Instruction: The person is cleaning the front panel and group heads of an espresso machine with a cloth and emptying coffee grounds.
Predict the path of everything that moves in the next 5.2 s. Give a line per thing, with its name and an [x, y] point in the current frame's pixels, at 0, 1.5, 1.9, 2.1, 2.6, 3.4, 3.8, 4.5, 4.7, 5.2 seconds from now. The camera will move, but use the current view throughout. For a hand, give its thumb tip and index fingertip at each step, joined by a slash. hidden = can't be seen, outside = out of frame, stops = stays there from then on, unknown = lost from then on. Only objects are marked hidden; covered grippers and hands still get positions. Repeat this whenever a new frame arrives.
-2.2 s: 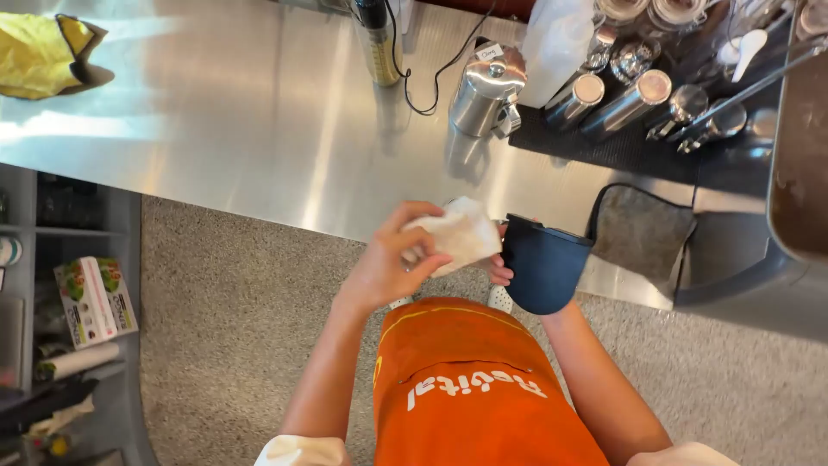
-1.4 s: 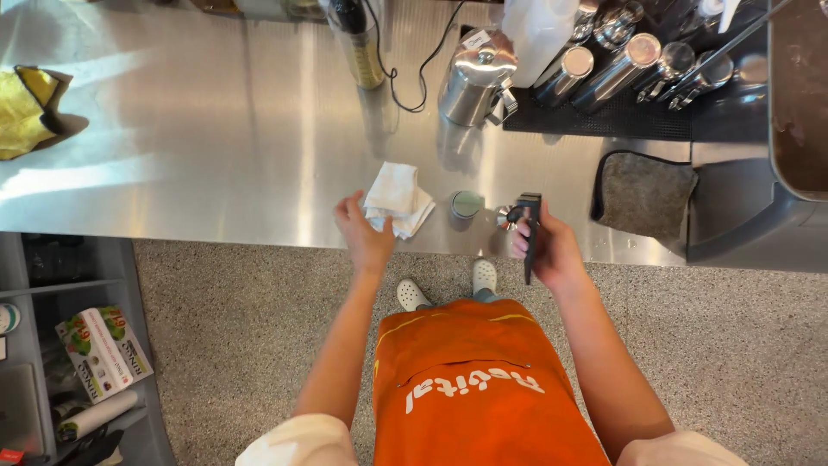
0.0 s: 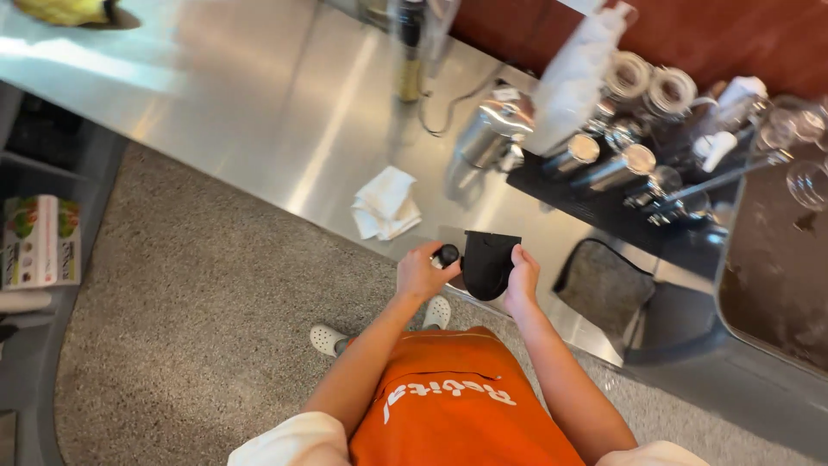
black rubber tamping mat: [489, 264] outside outside outside outside outside outside outside outside outside
steel tamper with black handle: [445, 256] outside outside outside outside outside outside outside outside outside
left hand: [459, 263]/[445, 249] outside outside outside outside outside outside outside outside outside
right hand: [518, 245]/[505, 245] outside outside outside outside outside outside outside outside outside

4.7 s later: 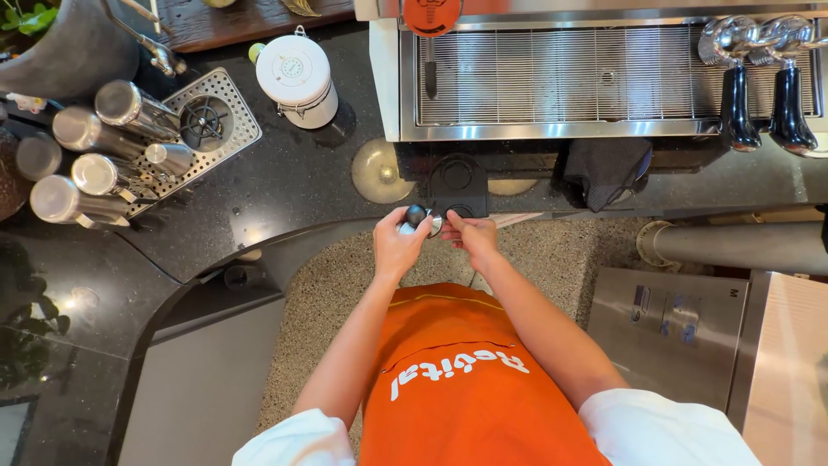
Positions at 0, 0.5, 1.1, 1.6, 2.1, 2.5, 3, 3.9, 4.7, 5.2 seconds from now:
steel tamper with black handle: [422, 217] [442, 169] [444, 171] [449, 169] [449, 169] [449, 169] [449, 169] [452, 170] [505, 201] [505, 201]
round silver coffee distributor: [406, 228] hidden hidden [422, 188] [437, 194] [431, 192] [441, 202] stops
left hand: [429, 218]/[418, 214] [454, 174]/[434, 156] [452, 180]/[433, 155] [444, 188]/[429, 179] [442, 211]/[432, 178] [436, 212]/[445, 178] [450, 188]/[439, 134] [452, 177]/[447, 155] [645, 289]/[663, 262] [706, 373]/[704, 367]
right hand: [450, 212]/[447, 220] [452, 218]/[446, 222] [454, 218]/[447, 224] [458, 216]/[452, 221] [461, 219]/[452, 221] [463, 219]/[460, 220] [464, 215]/[454, 226] [458, 218]/[453, 226] [677, 258]/[596, 207] [732, 377]/[644, 310]

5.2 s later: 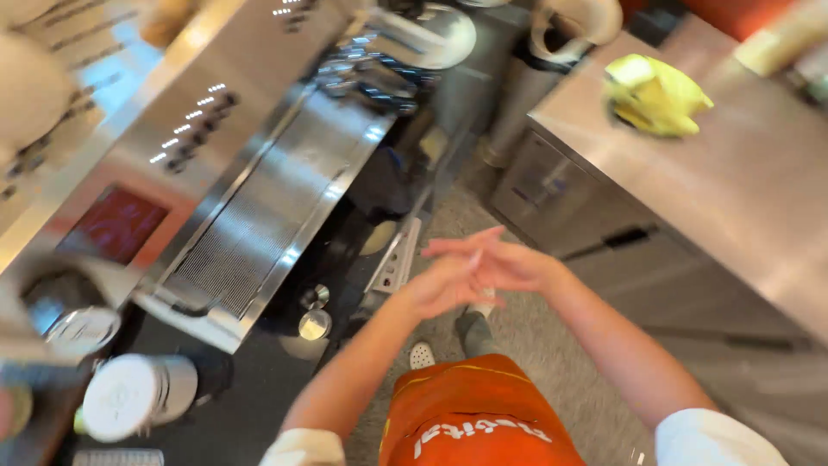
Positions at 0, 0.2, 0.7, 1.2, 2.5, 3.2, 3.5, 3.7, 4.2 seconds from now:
white cloth: hidden outside outside outside outside [675, 457] [564, 398] [518, 360] [282, 348]
left hand: [473, 257]/[500, 234] [493, 281]/[486, 273] [591, 323]/[582, 322] outside [818, 330]/outside [613, 458]/[604, 444] [490, 406]/[494, 381] [472, 403]/[442, 379] [198, 414]/[149, 415]
right hand: [489, 238]/[431, 250] [499, 276]/[467, 259] [688, 344]/[666, 331] outside outside/[820, 321] [683, 358]/[654, 350] [568, 335]/[535, 324] [492, 265]/[463, 262] [264, 183]/[233, 143]

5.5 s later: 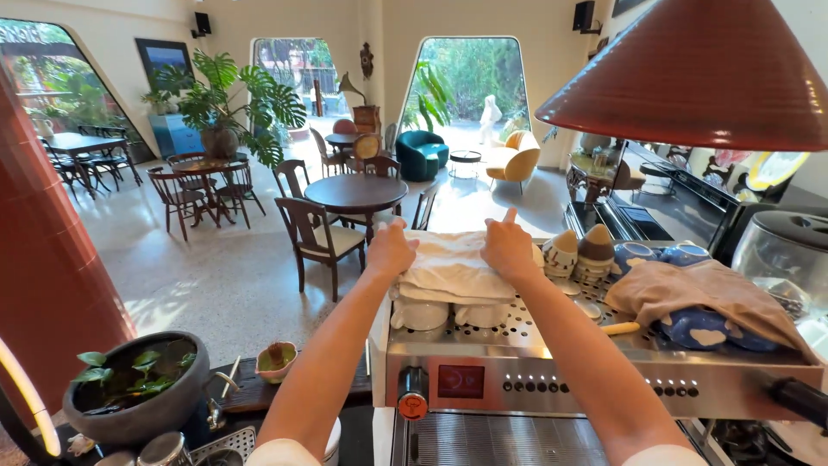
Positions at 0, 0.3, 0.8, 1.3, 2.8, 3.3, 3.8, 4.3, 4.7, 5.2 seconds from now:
white cloth: [452, 265] [449, 275] [451, 283] [451, 283] hidden hidden hidden hidden hidden hidden
left hand: [416, 242]/[403, 225] [419, 254]/[407, 244] outside outside outside outside outside outside outside unknown
right hand: [488, 242]/[488, 225] [479, 261]/[484, 252] outside/[485, 459] outside unknown

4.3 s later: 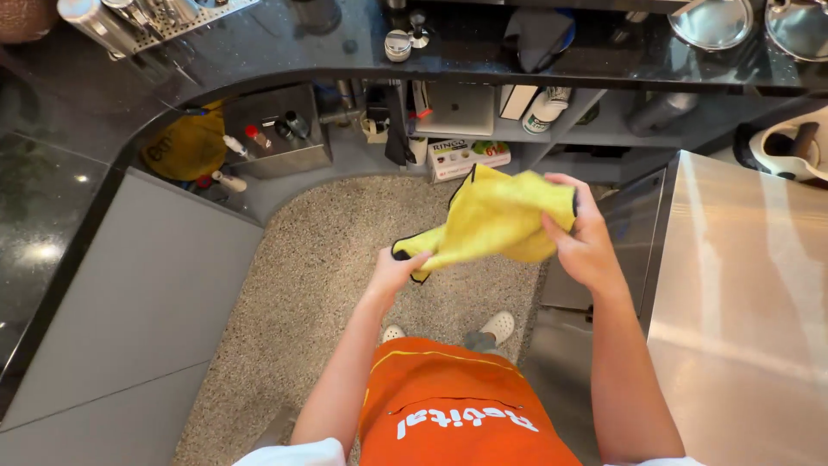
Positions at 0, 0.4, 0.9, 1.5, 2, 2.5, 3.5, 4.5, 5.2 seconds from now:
yellow cloth with black trim: [498, 220] [499, 238] [491, 246] [484, 214] [468, 207] [439, 252] [418, 229] [382, 203] [414, 266]
left hand: [431, 259]/[428, 252] [403, 270]/[409, 253] [458, 221]/[455, 221] [428, 191]/[408, 201] [389, 242]/[384, 237] [303, 246]/[354, 228] [336, 244]/[340, 232] [407, 225]/[339, 199] [328, 220]/[371, 205]
right hand: [537, 220]/[546, 177] [549, 208]/[543, 203] [522, 229]/[515, 216] [532, 195]/[534, 188] [549, 165]/[541, 157] [533, 153]/[523, 131] [489, 194]/[500, 148] [411, 273]/[402, 220] [437, 205]/[428, 215]

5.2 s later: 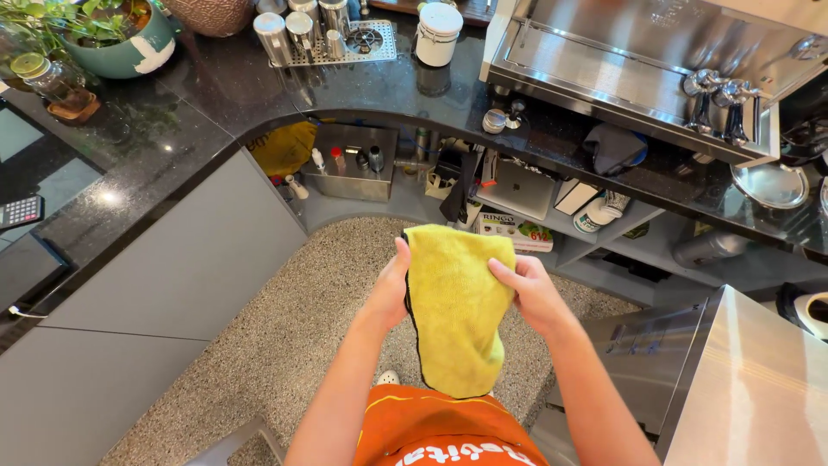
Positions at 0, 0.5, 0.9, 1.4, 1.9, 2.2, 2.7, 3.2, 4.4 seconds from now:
yellow cloth with black trim: [458, 307] [431, 311] [397, 299] [426, 249] [508, 227] [519, 202] [533, 107] outside [708, 33]
left hand: [404, 238]/[439, 241] [401, 291]/[405, 267] [372, 317]/[353, 280] [387, 267]/[384, 217] [486, 196]/[487, 184] [483, 176]/[483, 178] [540, 100]/[517, 50] outside [759, 31]/outside
right hand: [496, 261]/[484, 268] [489, 266]/[470, 248] [422, 290]/[430, 262] [448, 279]/[457, 225] [547, 223]/[547, 209] [554, 195]/[558, 181] [542, 121]/[552, 100] [613, 35]/[630, 18] [688, 104]/[694, 94]

